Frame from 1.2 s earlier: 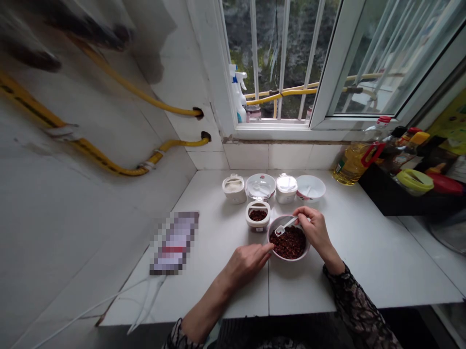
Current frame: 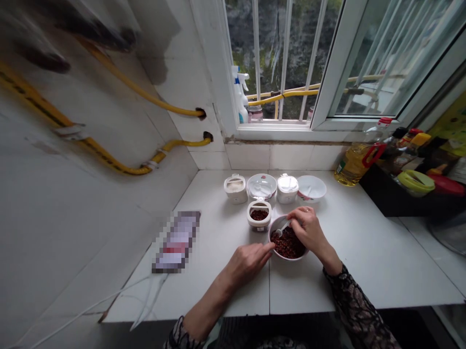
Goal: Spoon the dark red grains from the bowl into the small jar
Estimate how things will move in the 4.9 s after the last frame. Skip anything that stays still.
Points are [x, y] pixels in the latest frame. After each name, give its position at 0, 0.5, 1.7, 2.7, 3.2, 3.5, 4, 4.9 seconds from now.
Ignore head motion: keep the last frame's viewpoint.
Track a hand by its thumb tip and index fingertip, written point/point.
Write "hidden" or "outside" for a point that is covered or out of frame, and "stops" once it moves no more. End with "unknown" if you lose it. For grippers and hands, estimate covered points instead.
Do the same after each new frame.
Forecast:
small white plastic spoon: [284, 227] [287, 226] [276, 208] [286, 226] [283, 227] [285, 226] [273, 209] [286, 225]
right hand: [293, 218]/[287, 222] [298, 216]/[291, 220] [295, 205]/[289, 205] [299, 216]/[292, 219] [296, 217]/[290, 220] [298, 216]/[293, 219] [290, 211]/[282, 210] [299, 215]/[292, 218]

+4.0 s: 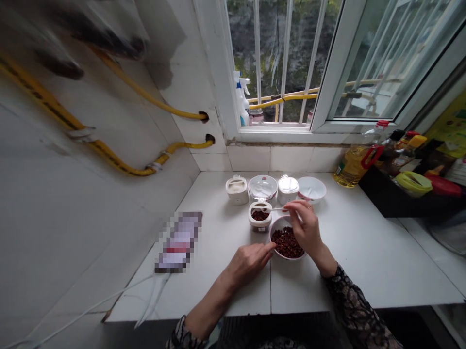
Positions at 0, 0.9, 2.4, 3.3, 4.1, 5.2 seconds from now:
small white plastic spoon: [275, 209] [287, 225] [268, 214] [287, 225] [286, 230] [289, 226]
right hand: [291, 211]/[283, 210] [299, 215]/[293, 219] [286, 215]/[277, 217] [299, 215]/[293, 218] [297, 219]/[291, 223] [300, 216]/[294, 219]

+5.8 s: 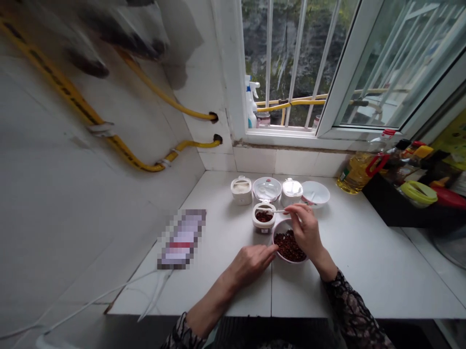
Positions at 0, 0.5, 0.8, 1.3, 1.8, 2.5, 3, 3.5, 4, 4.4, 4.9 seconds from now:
small white plastic spoon: [276, 211] [296, 226] [290, 232] [288, 229] [289, 232] [291, 229] [291, 228] [279, 210] [296, 224] [300, 235] [288, 230]
right hand: [292, 212]/[285, 212] [304, 218]/[299, 223] [298, 224]/[293, 230] [299, 222]/[293, 227] [300, 223]/[294, 225] [303, 220]/[297, 224] [302, 220]/[297, 223] [296, 211]/[290, 209] [306, 216]/[298, 220] [308, 230]/[299, 235] [299, 222]/[292, 226]

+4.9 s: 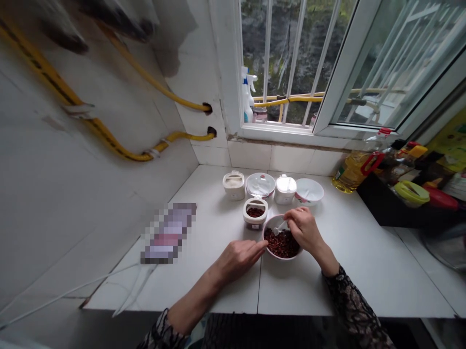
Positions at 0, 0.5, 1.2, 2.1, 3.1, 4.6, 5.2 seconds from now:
small white plastic spoon: [280, 227] [282, 224] [269, 205] [279, 226] stops
right hand: [291, 218]/[285, 223] [295, 215]/[289, 219] [284, 207]/[276, 206] [291, 215]/[285, 220] [293, 215]/[287, 218] [290, 216]/[285, 220] [290, 217]/[283, 221]

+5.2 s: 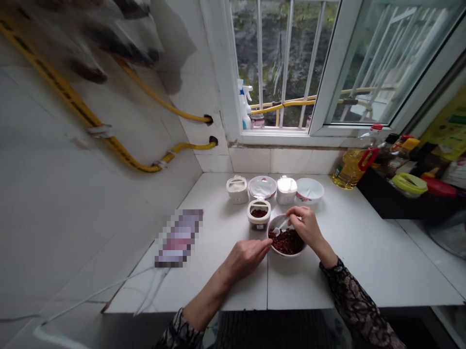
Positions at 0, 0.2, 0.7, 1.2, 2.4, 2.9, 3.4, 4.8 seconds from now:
small white plastic spoon: [281, 225] [283, 224] [284, 218] [272, 208] [287, 220] [274, 205] [289, 216] [286, 220]
right hand: [291, 216]/[285, 220] [295, 213]/[289, 217] [296, 209]/[291, 210] [288, 209]/[279, 209] [298, 211]/[291, 213] [291, 203]/[286, 203] [302, 207]/[295, 209] [297, 210]/[291, 212]

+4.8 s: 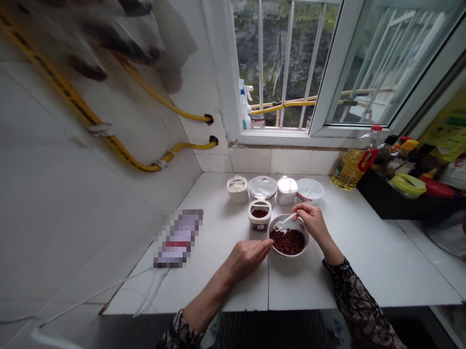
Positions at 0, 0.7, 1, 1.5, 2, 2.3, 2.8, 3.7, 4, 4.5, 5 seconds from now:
small white plastic spoon: [287, 220] [290, 217] [284, 227] [287, 223] [284, 222] [286, 222] [267, 206] [288, 222] [289, 222] [287, 222] [269, 206]
right hand: [297, 210]/[291, 213] [300, 209]/[293, 211] [290, 218]/[284, 221] [296, 213]/[290, 216] [295, 212]/[291, 216] [296, 211]/[293, 215] [283, 206]/[274, 209] [299, 212]/[294, 216] [299, 213]/[294, 216] [298, 211]/[295, 214] [287, 208]/[278, 209]

